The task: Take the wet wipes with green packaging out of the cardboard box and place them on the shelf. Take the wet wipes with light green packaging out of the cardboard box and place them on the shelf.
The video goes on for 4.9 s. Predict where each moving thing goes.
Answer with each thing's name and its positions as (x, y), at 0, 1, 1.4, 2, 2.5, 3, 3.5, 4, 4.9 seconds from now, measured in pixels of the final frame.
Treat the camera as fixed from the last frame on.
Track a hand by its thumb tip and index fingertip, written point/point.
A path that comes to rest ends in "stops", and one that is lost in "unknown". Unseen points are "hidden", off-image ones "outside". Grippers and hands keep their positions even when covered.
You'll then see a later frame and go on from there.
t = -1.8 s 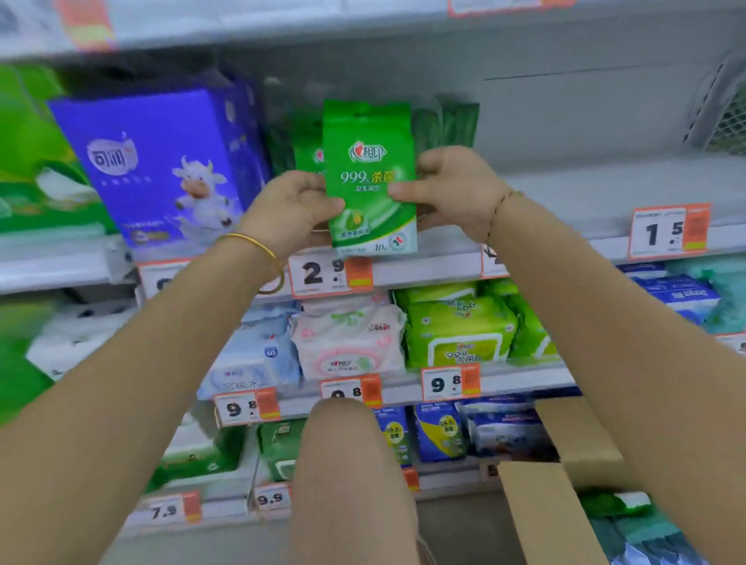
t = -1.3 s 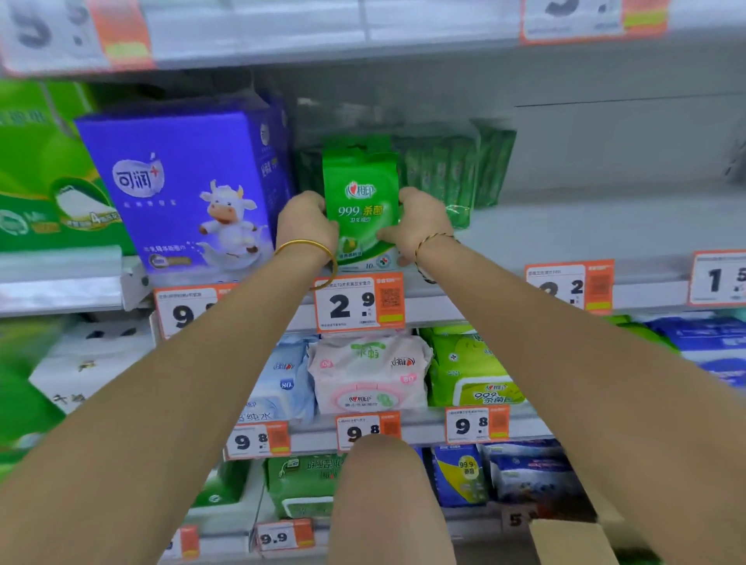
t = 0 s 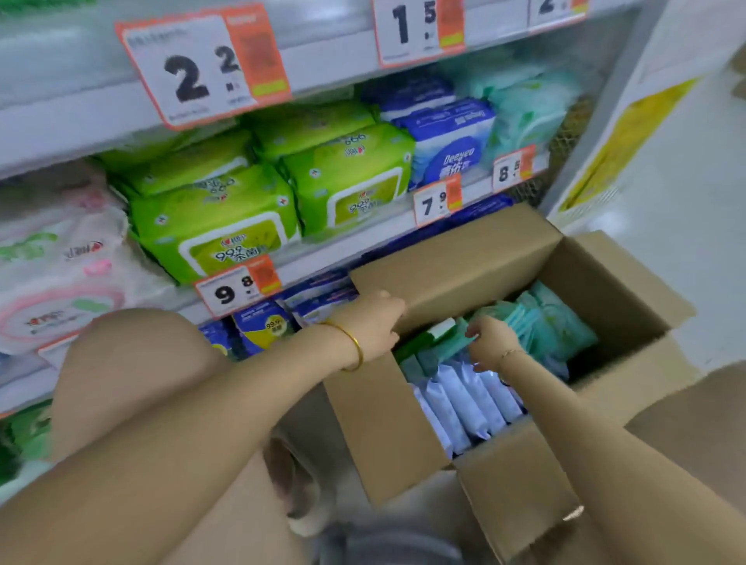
green wet wipes pack: (425, 339) (433, 321) (381, 290) (61, 175) outside outside outside stops
light green wet wipes pack: hidden hidden hidden hidden hidden hidden hidden (467, 337) (485, 328)
left hand: (393, 329)/(398, 315) (397, 314)/(387, 291) (364, 293)/(352, 262) outside outside outside outside (429, 306)/(434, 289) (438, 287)/(439, 274)
right hand: (475, 347)/(471, 338) (463, 313)/(472, 307) (423, 314)/(442, 302) (131, 225)/(109, 197) outside outside (38, 138)/outside (493, 309)/(491, 302) (501, 315)/(497, 314)

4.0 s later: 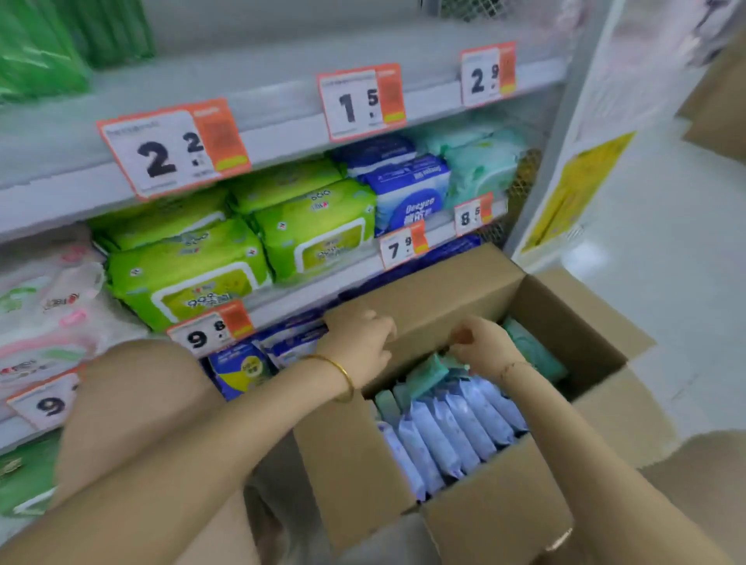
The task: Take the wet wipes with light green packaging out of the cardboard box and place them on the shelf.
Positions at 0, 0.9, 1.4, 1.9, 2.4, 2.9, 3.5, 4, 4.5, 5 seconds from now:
light green wet wipes pack: (425, 375) (446, 366) (373, 331) (212, 64) outside outside outside stops
light green wet wipes pack: hidden hidden (465, 357) (465, 357) (465, 357) (465, 357) (465, 357) (465, 357) (458, 350) (432, 301)
left hand: (388, 347)/(394, 330) (402, 327)/(405, 314) (371, 315)/(366, 308) outside (90, 55)/(94, 46) (106, 68)/(96, 38) (335, 207)/(345, 187) (439, 333)/(440, 327) (441, 343)/(436, 346) (407, 297)/(397, 295)
right hand: (454, 347)/(453, 340) (465, 352)/(462, 351) (416, 278)/(412, 277) (231, 41)/(230, 69) (113, 10)/(140, 1) (133, 22)/(147, 12) (382, 161)/(372, 146) (479, 344)/(490, 350) (471, 342)/(479, 354) (470, 322)/(460, 329)

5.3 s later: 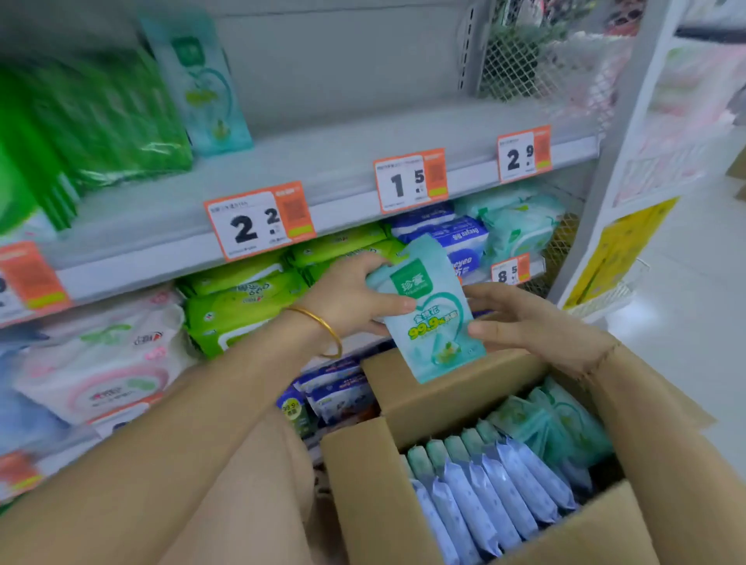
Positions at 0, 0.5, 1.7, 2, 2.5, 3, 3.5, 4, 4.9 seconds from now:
light green wet wipes pack: (425, 309) (262, 99) (215, 98) (213, 107) (213, 107) (213, 107) (213, 107) (213, 107) hidden
light green wet wipes pack: (521, 419) (521, 419) (521, 419) (521, 419) (521, 419) (520, 408) (458, 364) (371, 280) (218, 105)
left hand: (413, 307)/(403, 286) (212, 125)/(229, 118) (188, 138)/(199, 115) (313, 214)/(334, 171) (470, 388)/(475, 377) (468, 387)/(469, 374) (439, 365)/(431, 360) (357, 261)/(320, 202) (192, 151)/(208, 146)
right hand: (457, 331)/(452, 294) (261, 112)/(265, 104) (224, 115)/(259, 97) (355, 173)/(356, 156) (526, 408)/(541, 414) (536, 402)/(537, 409) (502, 385)/(479, 376) (399, 312)/(394, 297) (226, 139)/(247, 118)

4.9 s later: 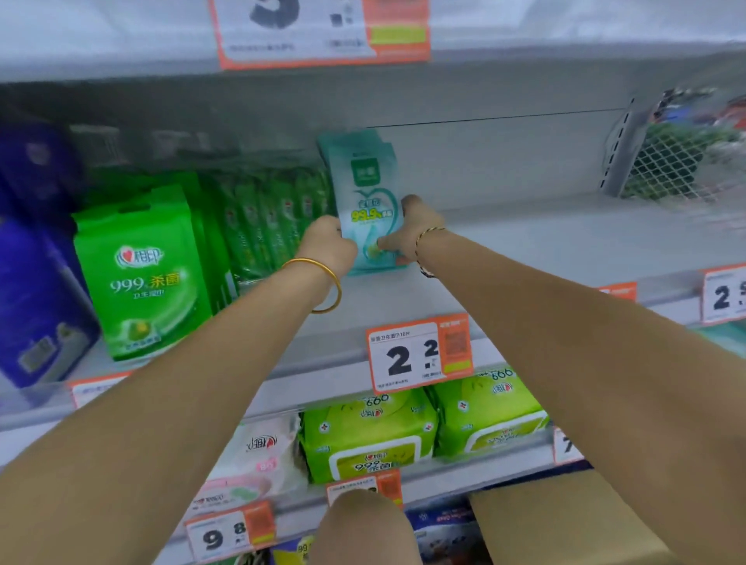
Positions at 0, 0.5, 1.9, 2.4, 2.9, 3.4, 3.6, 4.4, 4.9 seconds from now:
light green wet wipes pack: hidden hidden outside outside (606, 536) (463, 262) (388, 201) (370, 211) (368, 226)
left hand: (345, 256)/(355, 247) (339, 257)/(337, 248) outside outside (600, 546)/(596, 512) (443, 286)/(419, 276) (374, 239)/(372, 220) (355, 253)/(345, 215) (646, 515)/(657, 479)
right hand: (374, 242)/(395, 222) (380, 237)/(409, 218) outside outside outside (495, 296)/(490, 284) (406, 210)/(416, 200) (393, 224)/(423, 197) (668, 564)/(658, 543)

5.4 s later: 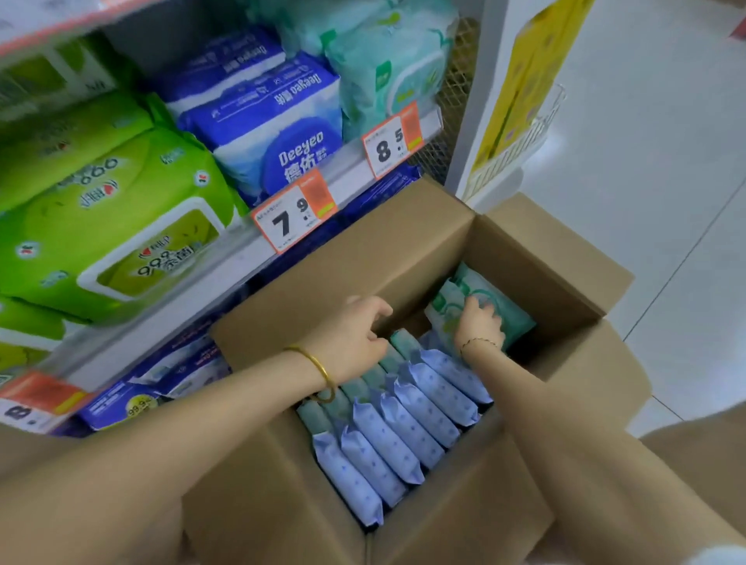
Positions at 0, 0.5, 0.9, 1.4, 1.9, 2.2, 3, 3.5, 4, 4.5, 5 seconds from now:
light green wet wipes pack: (452, 312) (454, 333) (334, 311) outside outside outside outside stops
light green wet wipes pack: (499, 301) (499, 301) (499, 301) (499, 301) (499, 301) (499, 301) (499, 301) (484, 299) (464, 303) (375, 330) outside
left hand: (385, 332)/(394, 304) (370, 351)/(375, 329) (299, 363)/(310, 338) unknown
right hand: (468, 318)/(470, 301) (457, 331)/(467, 324) (345, 355)/(327, 337) unknown

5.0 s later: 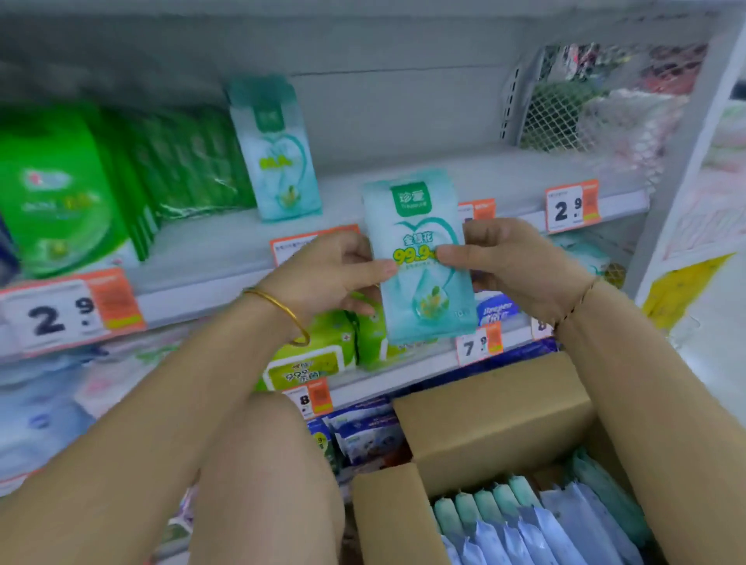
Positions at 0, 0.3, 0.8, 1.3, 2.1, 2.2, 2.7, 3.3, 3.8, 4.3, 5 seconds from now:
light green wet wipes pack: (420, 259) (310, 136) (291, 168) (286, 168) (286, 168) (286, 168) (286, 168) (286, 168) (286, 168) (286, 168) hidden
light green wet wipes pack: (612, 495) (612, 495) (612, 495) (612, 495) (612, 495) (612, 495) (617, 455) (612, 428) (547, 419) (349, 232) (276, 165)
left hand: (394, 267)/(389, 267) (286, 145)/(284, 148) (267, 172)/(249, 164) (301, 178)/(283, 146) (534, 455)/(540, 435) (536, 454)/(542, 435) (521, 463)/(525, 447) (544, 454)/(538, 429) (533, 440)/(476, 359) (330, 221)/(336, 230) (266, 172)/(246, 160)
right hand: (432, 259)/(428, 251) (316, 121)/(326, 116) (291, 175)/(312, 157) (331, 175)/(351, 158) (599, 500)/(601, 482) (597, 502)/(594, 473) (577, 467)/(576, 459) (588, 423)/(589, 425) (534, 370)/(541, 372) (369, 201)/(368, 226) (293, 165)/(304, 132)

